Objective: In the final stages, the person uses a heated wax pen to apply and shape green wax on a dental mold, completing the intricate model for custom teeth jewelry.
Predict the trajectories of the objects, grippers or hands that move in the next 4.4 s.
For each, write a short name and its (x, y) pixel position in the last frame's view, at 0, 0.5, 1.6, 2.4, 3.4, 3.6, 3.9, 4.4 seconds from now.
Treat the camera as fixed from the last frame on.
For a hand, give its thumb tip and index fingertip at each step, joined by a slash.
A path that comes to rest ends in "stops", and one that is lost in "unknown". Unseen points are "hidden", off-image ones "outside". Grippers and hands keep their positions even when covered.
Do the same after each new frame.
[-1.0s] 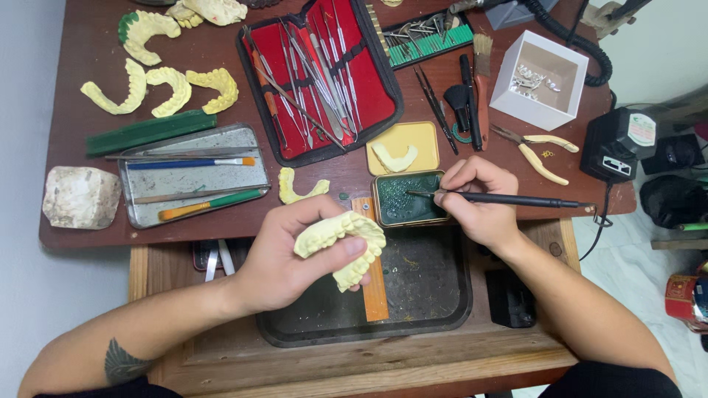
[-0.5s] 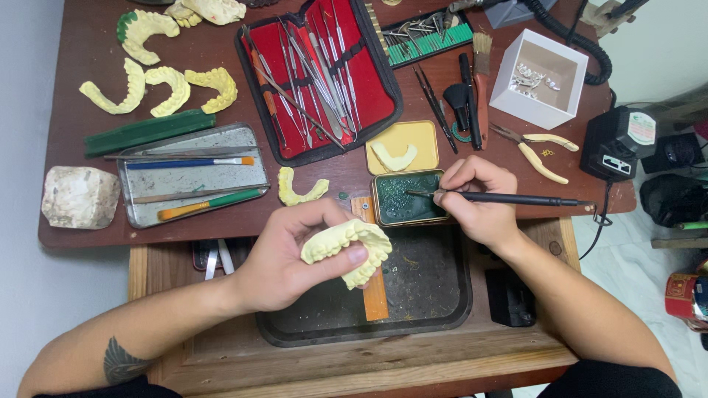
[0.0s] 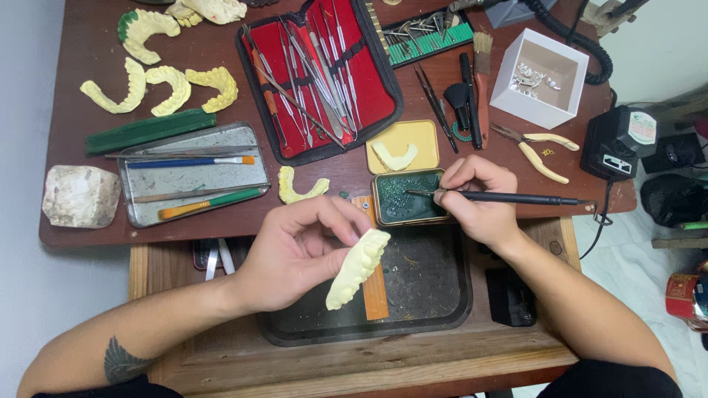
pale yellow full-arch dental mold: (357, 268) (351, 259) (354, 238) (356, 231) (355, 236) stops
left hand: (356, 254)/(353, 247) (366, 259)/(377, 222) (360, 240)/(366, 196) (347, 234)/(358, 194) (358, 243)/(360, 197) stops

